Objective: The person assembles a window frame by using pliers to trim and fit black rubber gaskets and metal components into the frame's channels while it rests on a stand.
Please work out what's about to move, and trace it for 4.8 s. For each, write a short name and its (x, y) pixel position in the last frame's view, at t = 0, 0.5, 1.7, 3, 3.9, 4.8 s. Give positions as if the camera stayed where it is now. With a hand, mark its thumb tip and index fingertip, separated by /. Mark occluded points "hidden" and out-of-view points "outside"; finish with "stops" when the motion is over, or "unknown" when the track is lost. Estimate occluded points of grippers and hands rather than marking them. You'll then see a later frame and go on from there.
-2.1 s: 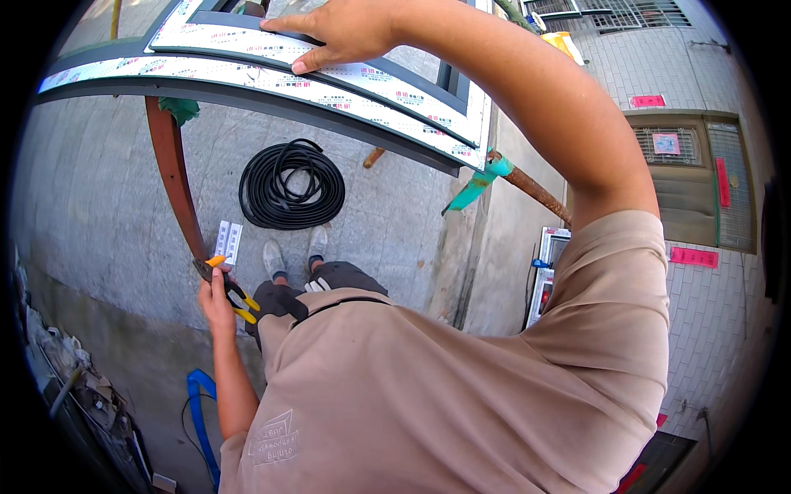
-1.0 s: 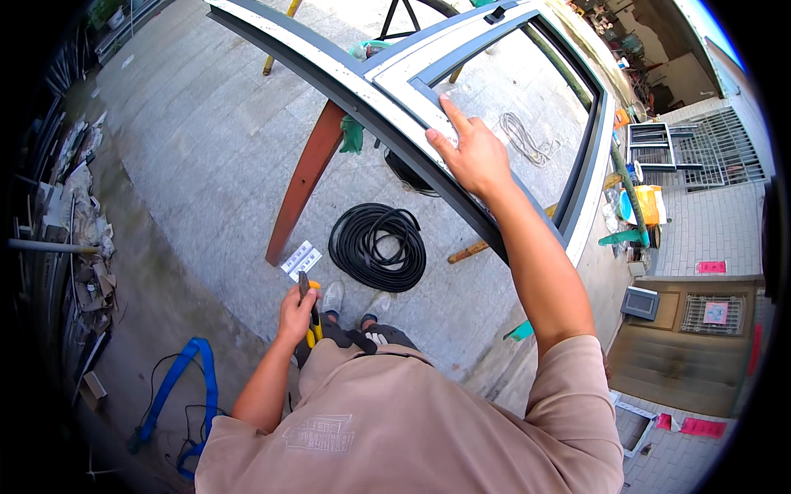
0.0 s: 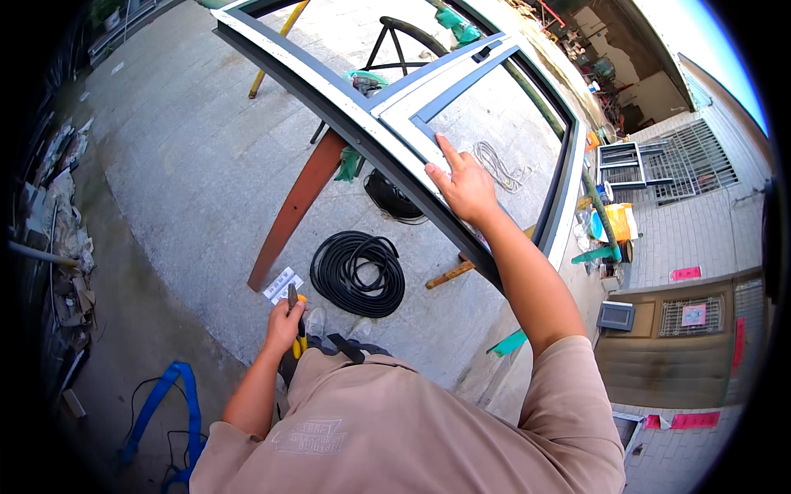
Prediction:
pliers with yellow and black handles: (295, 319) (288, 326) (560, 407) (606, 378) (617, 320) (622, 272)
yellow T-handle hex key: (302, 299) hidden (576, 406) (612, 371) (619, 309) (622, 260)
left hand: (299, 304)/(303, 310) (302, 315)/(297, 322) (574, 410)/(566, 415) (613, 381)/(610, 378) (624, 316)/(621, 314) (629, 277)/(623, 262)
right hand: (427, 168)/(438, 137) (419, 268)/(435, 231) (539, 420)/(540, 414) (600, 386)/(598, 380) (614, 328)/(609, 328) (624, 278)/(621, 279)

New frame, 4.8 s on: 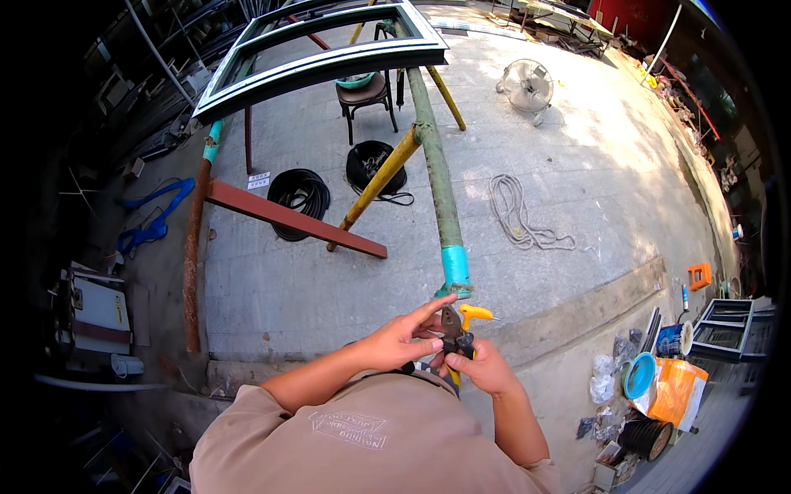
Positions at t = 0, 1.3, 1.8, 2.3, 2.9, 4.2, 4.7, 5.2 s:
pliers with yellow and black handles: (454, 341) (581, 246) (568, 181) (551, 116) (478, 33) outside stops
yellow T-handle hex key: (475, 314) (593, 229) (576, 167) (556, 107) (480, 26) hidden hidden outside
hinged window sash with white protective film: (319, 52) (319, 52) (319, 52) (319, 52) (319, 52) (336, 59) stops
left hand: (441, 348)/(453, 300) (479, 228)/(479, 220) (475, 118)/(474, 114) (453, 48)/(450, 44) (403, 23)/(388, 20) (411, 26)/(384, 31) stops
right hand: (448, 358)/(440, 354) (582, 254)/(568, 254) (569, 184)/(560, 188) (551, 117)/(546, 123) (479, 33)/(474, 40) outside/(384, 1) stops

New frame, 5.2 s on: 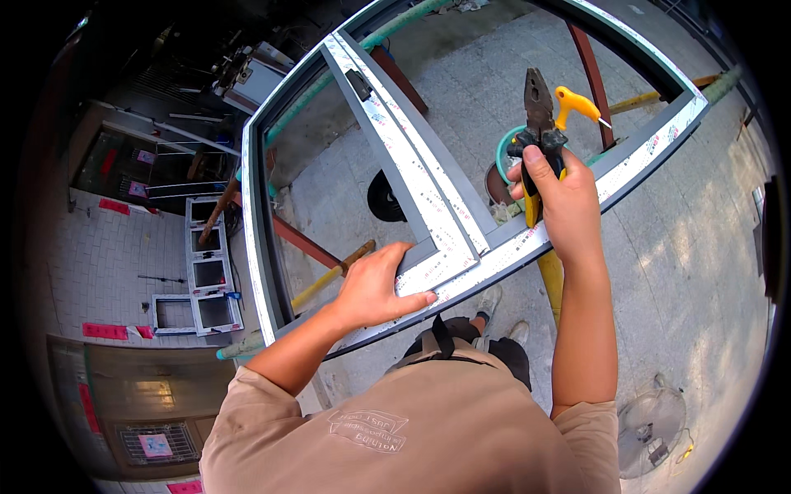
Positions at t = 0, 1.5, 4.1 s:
pliers with yellow and black handles: (539, 136) (559, 132) (626, 114)
yellow T-handle hex key: (575, 104) (590, 98) (642, 90)
hinged window sash with white protective film: (346, 191) (162, 253) hidden
left hand: (429, 300)/(407, 250) (105, 374)/(99, 325) unknown
right hand: (528, 146)/(520, 166) (555, 136)/(544, 130) (623, 117)/(601, 109)

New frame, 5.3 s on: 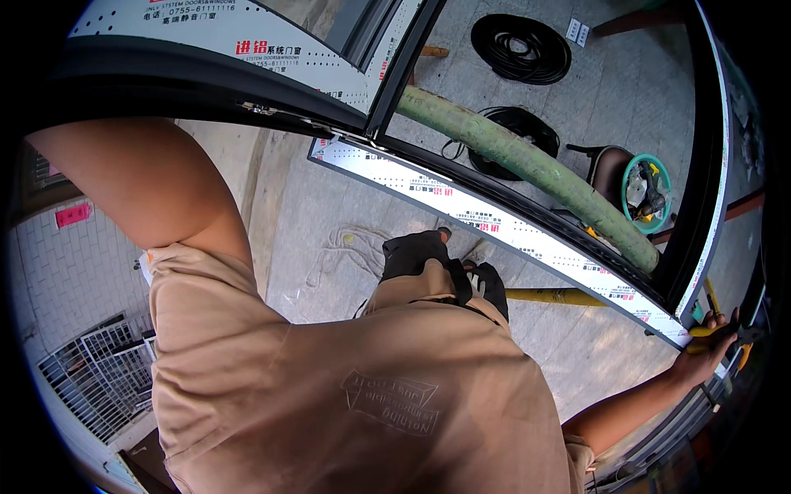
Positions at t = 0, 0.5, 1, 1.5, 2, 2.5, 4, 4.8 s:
pliers with yellow and black handles: (732, 333) (729, 335) (723, 340) (713, 352) (710, 360) (719, 346) (729, 315) (729, 314)
yellow T-handle hex key: (745, 354) (745, 355) (742, 366) (741, 368) (739, 369) (737, 370) (739, 337) (741, 334)
right hand: (732, 337)/(733, 310) (732, 339)/(733, 311) (730, 347)/(732, 318) (726, 363)/(728, 330) (722, 368)/(724, 339) (722, 353)/(726, 324) (726, 319)/(724, 295) (727, 316)/(724, 295)

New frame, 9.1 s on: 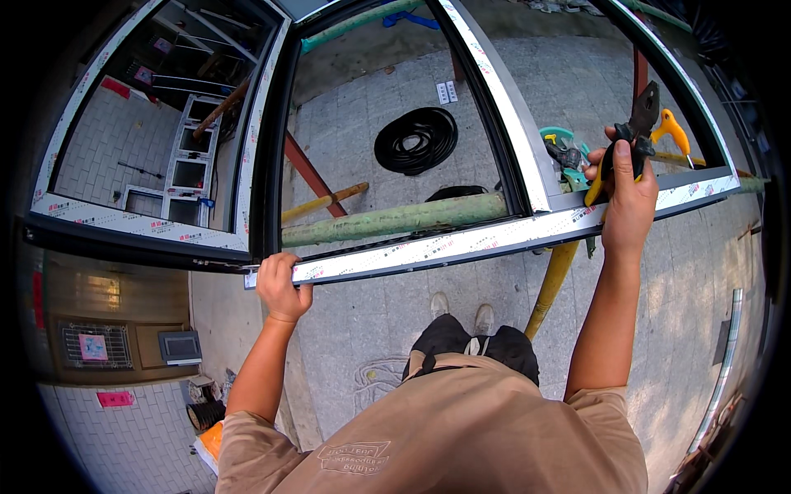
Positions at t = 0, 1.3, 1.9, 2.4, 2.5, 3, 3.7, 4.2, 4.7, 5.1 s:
right hand: (623, 142)/(605, 134) (623, 143)/(606, 135) (623, 143)/(606, 136) (623, 141)/(606, 135) (624, 142)/(606, 135) (622, 143)/(605, 134) (623, 142)/(605, 135) (621, 146)/(606, 136) (613, 140)/(600, 149) (612, 142)/(600, 151)

